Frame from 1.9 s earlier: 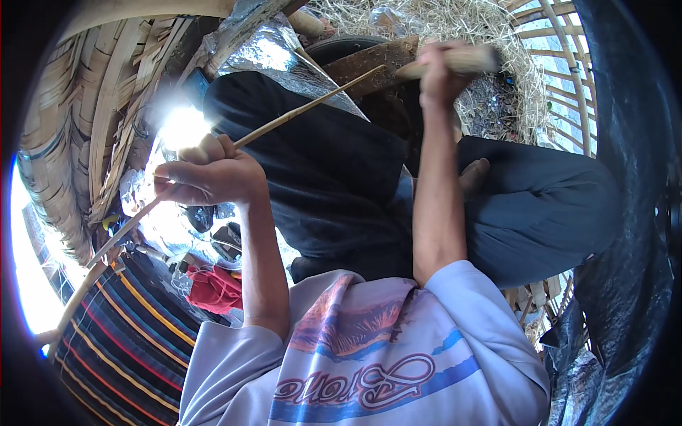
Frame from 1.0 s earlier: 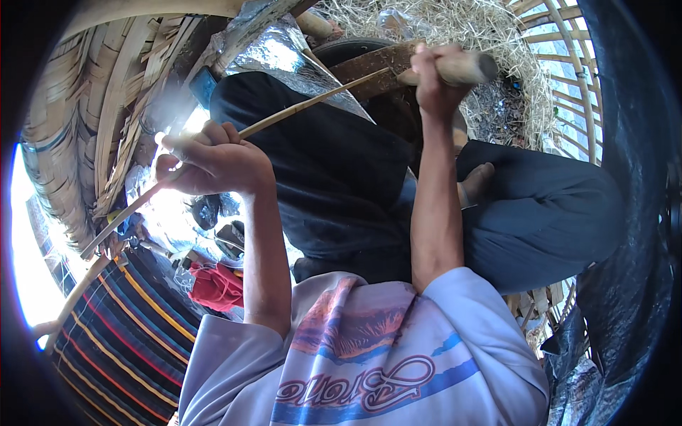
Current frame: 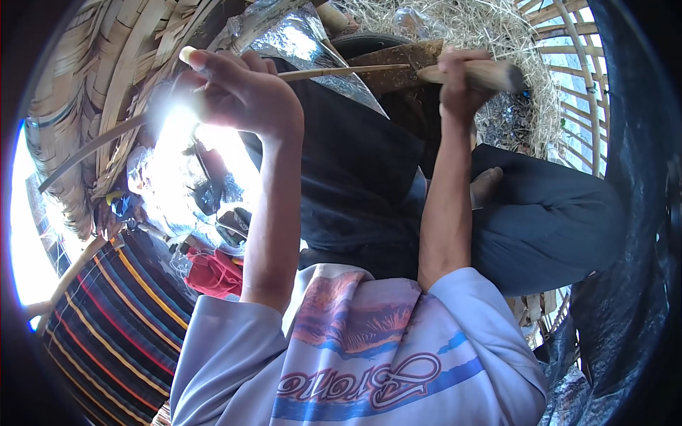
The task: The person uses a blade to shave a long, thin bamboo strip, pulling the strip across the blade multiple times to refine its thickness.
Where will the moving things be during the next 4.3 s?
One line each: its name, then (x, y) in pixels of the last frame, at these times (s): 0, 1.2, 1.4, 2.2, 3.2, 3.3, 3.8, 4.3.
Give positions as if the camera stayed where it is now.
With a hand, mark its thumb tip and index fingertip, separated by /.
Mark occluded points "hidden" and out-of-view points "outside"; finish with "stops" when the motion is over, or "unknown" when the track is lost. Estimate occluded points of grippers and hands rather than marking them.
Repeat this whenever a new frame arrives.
long thin bamboo strip: (286, 76) (271, 76) (297, 56) (367, 54) (351, 40) (357, 37) (343, 34) (315, 50)
wooden-handled knife: (458, 75) (457, 83) (451, 79) (461, 79) (486, 76) (454, 78) (457, 75) (485, 93)
left hand: (202, 46)/(196, 66) (188, 55)/(204, 67) (206, 17)/(196, 40) outside outside outside outside outside/(193, 14)
right hand: (446, 50)/(449, 55) (445, 57)/(448, 66) (438, 57)/(441, 67) (461, 49)/(467, 56) (484, 55)/(496, 62) (459, 56)/(472, 59) (450, 58)/(453, 63) (506, 78)/(509, 89)

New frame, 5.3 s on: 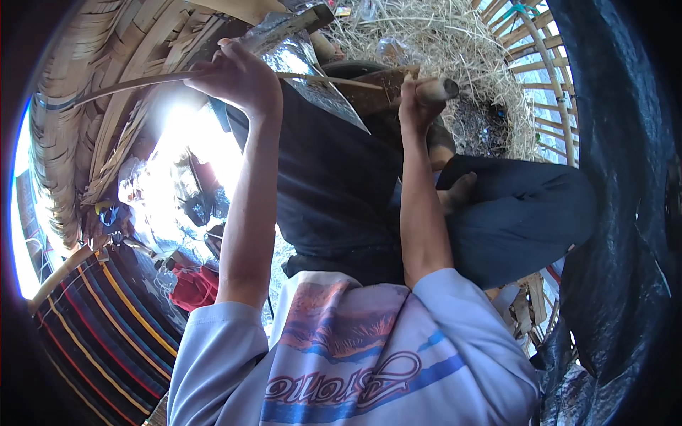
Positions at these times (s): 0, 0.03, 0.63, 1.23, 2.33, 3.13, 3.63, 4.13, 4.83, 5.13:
long thin bamboo strip: (283, 76) (288, 69) (287, 67) (288, 72) (260, 79) (262, 58) (304, 13) (283, 35) (280, 51) (280, 55)
wooden-handled knife: (424, 93) (427, 89) (426, 83) (433, 77) (435, 92) (440, 79) (478, 57) (446, 50) (446, 57) (468, 33)
left hand: (226, 43)/(207, 58) (229, 37)/(209, 52) (233, 33)/(198, 44) (233, 42)/(191, 55) (208, 58)/(199, 62) (180, 52)/(202, 57) outside (210, 25)/(228, 26) (212, 48)/(230, 51) (208, 51)/(225, 56)
right hand: (425, 70)/(430, 76) (422, 72)/(426, 77) (415, 71)/(417, 75) (423, 69)/(428, 73) (431, 75)/(439, 80) (460, 60)/(458, 68) (504, 38)/(503, 47) (468, 32)/(469, 41) (473, 40)/(473, 50) (498, 22)/(498, 32)

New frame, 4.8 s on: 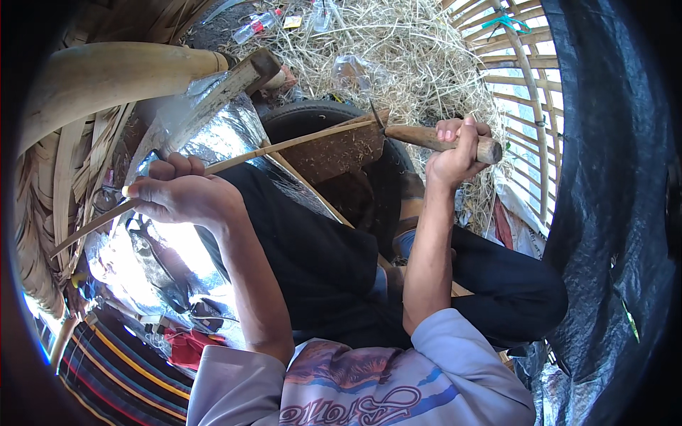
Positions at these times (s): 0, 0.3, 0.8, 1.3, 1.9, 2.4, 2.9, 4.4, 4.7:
long thin bamboo strip: (217, 167) (218, 171) (214, 171) (216, 166) (215, 164) (217, 163) (231, 164) (201, 142) (206, 145)
wooden-handled knife: (430, 137) (469, 123) (474, 117) (468, 119) (467, 123) (484, 134) (425, 116) (452, 129) (468, 128)
left hand: (131, 189)/(154, 186) (129, 194)/(152, 193) (130, 191)/(146, 183) (129, 189)/(142, 177) (129, 182)/(140, 174) (131, 181)/(138, 172) (125, 182)/(150, 178) (92, 197)/(129, 169) (93, 199)/(123, 174)
right hand: (467, 115)/(466, 130) (513, 114)/(510, 129) (533, 115)/(521, 131) (517, 99)/(514, 117) (502, 98)/(499, 115) (522, 113)/(520, 130) (414, 96)/(413, 110) (480, 102)/(483, 112) (496, 102)/(498, 112)

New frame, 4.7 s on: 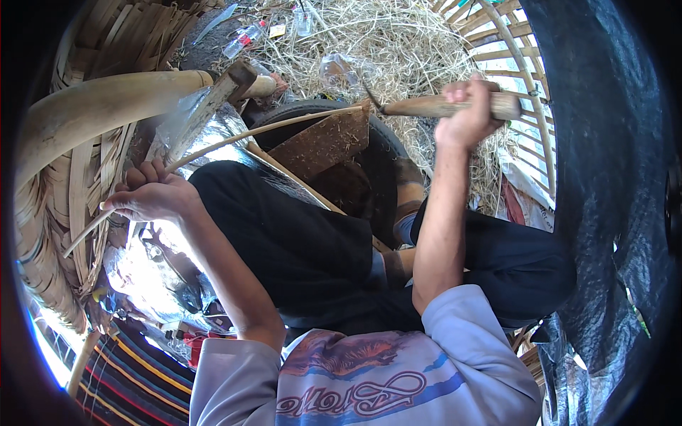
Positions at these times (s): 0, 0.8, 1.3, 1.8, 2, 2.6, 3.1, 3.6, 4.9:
long thin bamboo strip: (194, 155) (195, 165) (194, 174) (193, 187) (193, 193) (196, 193) (206, 202) (238, 233) (269, 243)
wooden-handled knife: (439, 106) (438, 93) (418, 106) (381, 117) (393, 116) (376, 118) (394, 113) (414, 93) (399, 92)
left hand: (104, 208)/(127, 187) (107, 215)/(125, 192) (110, 225)/(128, 208) (111, 244)/(145, 223) (115, 251)/(144, 229) (117, 256)/(151, 229) (134, 287)/(164, 250) (162, 327)/(205, 301) (219, 338)/(244, 315)
right hand: (464, 76)/(468, 86) (467, 58)/(465, 70) (423, 72)/(422, 93) (387, 86)/(389, 105) (403, 82)/(401, 98) (374, 89)/(374, 102) (408, 76)/(409, 91) (425, 53)/(428, 69) (403, 60)/(403, 73)

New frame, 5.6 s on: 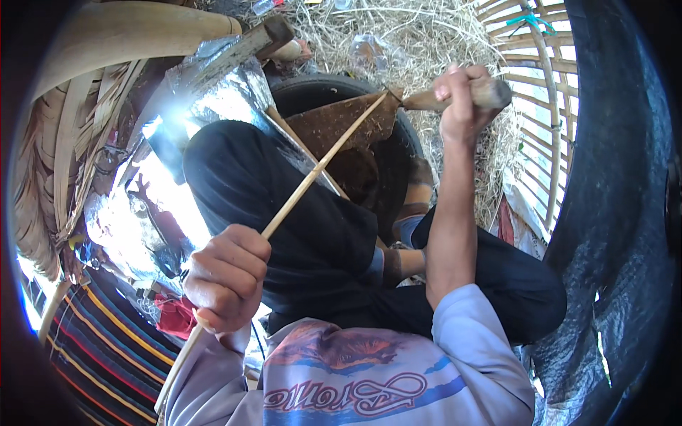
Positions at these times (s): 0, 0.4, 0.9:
left hand: (195, 326)/(228, 303) (178, 304)/(216, 294) (178, 305)/(215, 297)
right hand: (456, 68)/(453, 85) (469, 68)/(468, 83) (468, 69)/(466, 83)

